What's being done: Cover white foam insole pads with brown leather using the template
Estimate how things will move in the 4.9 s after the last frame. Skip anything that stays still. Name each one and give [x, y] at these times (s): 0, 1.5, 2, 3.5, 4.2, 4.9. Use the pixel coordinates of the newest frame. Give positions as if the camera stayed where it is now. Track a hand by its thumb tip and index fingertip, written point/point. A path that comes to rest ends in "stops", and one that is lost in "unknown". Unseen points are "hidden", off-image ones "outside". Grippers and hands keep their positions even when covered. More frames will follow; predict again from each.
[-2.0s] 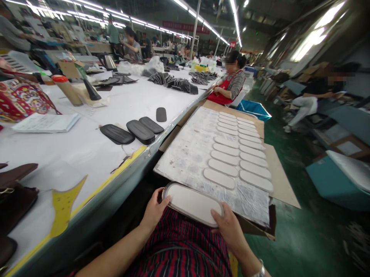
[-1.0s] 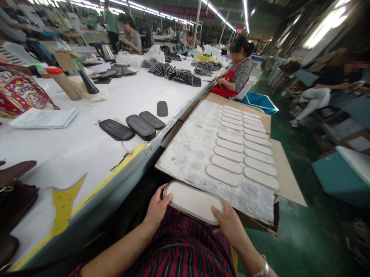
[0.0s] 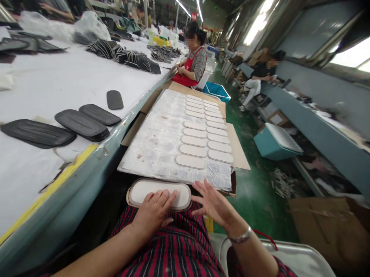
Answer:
left hand: [170, 217]/[177, 193] [174, 216]/[182, 195] [116, 187]/[118, 188] [172, 186]/[178, 183] [139, 187]/[151, 177] [139, 187]/[149, 179]
right hand: [203, 182]/[192, 182] [187, 194]/[192, 195] [186, 196]/[191, 196] [186, 186]/[182, 187] [167, 180]/[161, 184] [168, 176]/[161, 179]

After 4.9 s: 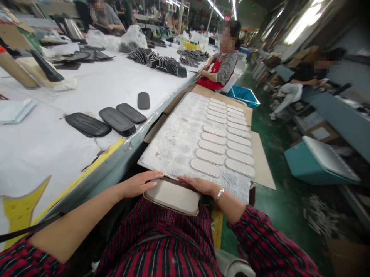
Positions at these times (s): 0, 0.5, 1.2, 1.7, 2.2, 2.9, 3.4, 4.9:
white oval pad on brown leather body: [172, 196] [178, 200] [173, 198] [172, 194] [169, 194] [169, 196] [166, 207] [170, 192]
yellow forked template: [21, 212] [21, 212] [21, 212] [21, 212] [21, 212] [21, 212] [21, 212] [203, 198]
left hand: [156, 183]/[165, 177] [168, 193]/[173, 186] [174, 226]/[179, 215] [180, 209]/[180, 209] [154, 208]/[149, 175] [154, 196]/[153, 175] [35, 239]/[20, 216] [189, 216]/[196, 185]
right hand: [183, 178]/[176, 180] [180, 189]/[179, 190] [189, 223]/[185, 221] [190, 213]/[190, 208] [178, 218]/[183, 182] [155, 202]/[161, 172] [177, 207]/[179, 188] [204, 187]/[205, 194]

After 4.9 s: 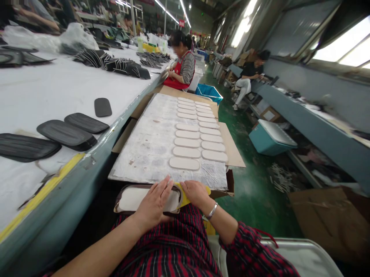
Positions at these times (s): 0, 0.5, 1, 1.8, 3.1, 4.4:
white oval pad on brown leather body: [146, 199] [145, 199] [147, 200] [146, 200] [148, 203] [150, 205]
yellow forked template: [186, 194] [187, 199] [188, 200] [189, 208] [160, 177] [173, 187]
left hand: [171, 217]/[172, 184] [174, 219]/[173, 184] [173, 219]/[174, 187] [176, 223]/[176, 184] [101, 194]/[129, 186] [124, 192]/[132, 187]
right hand: [181, 183]/[184, 189] [181, 182]/[183, 190] [183, 193]/[186, 197] [185, 193]/[186, 201] [129, 178]/[143, 180] [153, 189]/[161, 190]

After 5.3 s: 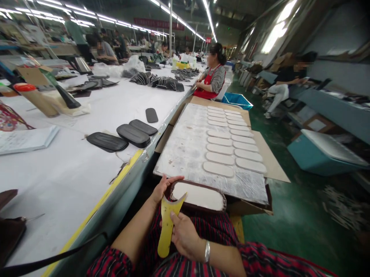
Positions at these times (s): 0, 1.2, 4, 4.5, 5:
yellow forked template: [168, 221] [171, 225] [79, 185] stops
brown oval leather piece: [107, 141] [107, 141] [51, 142] [196, 214] [203, 203]
left hand: [165, 173]/[182, 177] [195, 185]/[187, 187] [66, 148]/[50, 143] [171, 191]/[176, 190] [176, 185]/[173, 192]
right hand: [170, 210]/[169, 216] [180, 211]/[177, 215] unknown

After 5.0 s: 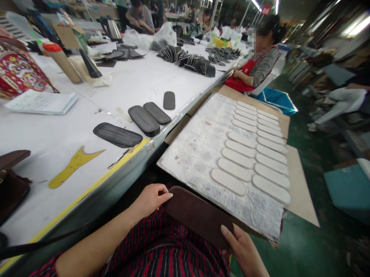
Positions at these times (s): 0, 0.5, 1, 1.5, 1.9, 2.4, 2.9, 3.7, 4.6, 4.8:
brown oval leather piece: [199, 216] [198, 214] [197, 215] [198, 214] [200, 211] [207, 210] [209, 210] [218, 216] [225, 222] [223, 220]
left hand: [173, 194]/[168, 200] [173, 193]/[167, 198] [173, 194]/[167, 197] [173, 193]/[167, 198] [174, 192]/[167, 198] [176, 193]/[168, 198] [176, 194]/[168, 199] [214, 240]/[220, 241] [213, 241]/[215, 236] [214, 241]/[216, 239]
right hand: [221, 226]/[217, 230] [220, 225]/[216, 229] [221, 227]/[219, 233] [220, 224]/[217, 230] [220, 224]/[218, 230] [221, 225]/[218, 228] [221, 226]/[218, 228] [228, 228]/[228, 239] [231, 233]/[230, 242] [232, 231]/[234, 241]

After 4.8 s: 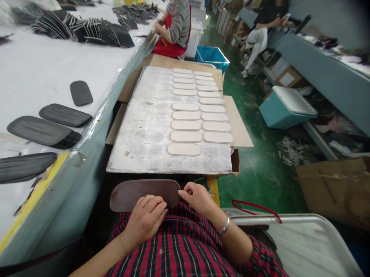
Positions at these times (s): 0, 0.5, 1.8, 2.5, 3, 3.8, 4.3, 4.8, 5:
brown oval leather piece: [145, 195] [145, 194] [144, 195] [138, 197] [140, 201] [140, 199] [145, 200] [141, 200] [111, 201]
left hand: [164, 209]/[167, 206] [164, 208]/[168, 205] [168, 213]/[173, 207] [128, 214]/[110, 192] [121, 213]/[113, 194] [113, 208]/[114, 193] [114, 209]/[117, 195] [108, 195]/[124, 188] [96, 196]/[112, 189]
right hand: [180, 192]/[184, 198] [177, 192]/[180, 195] [173, 187]/[176, 187] [148, 213]/[148, 186] unknown

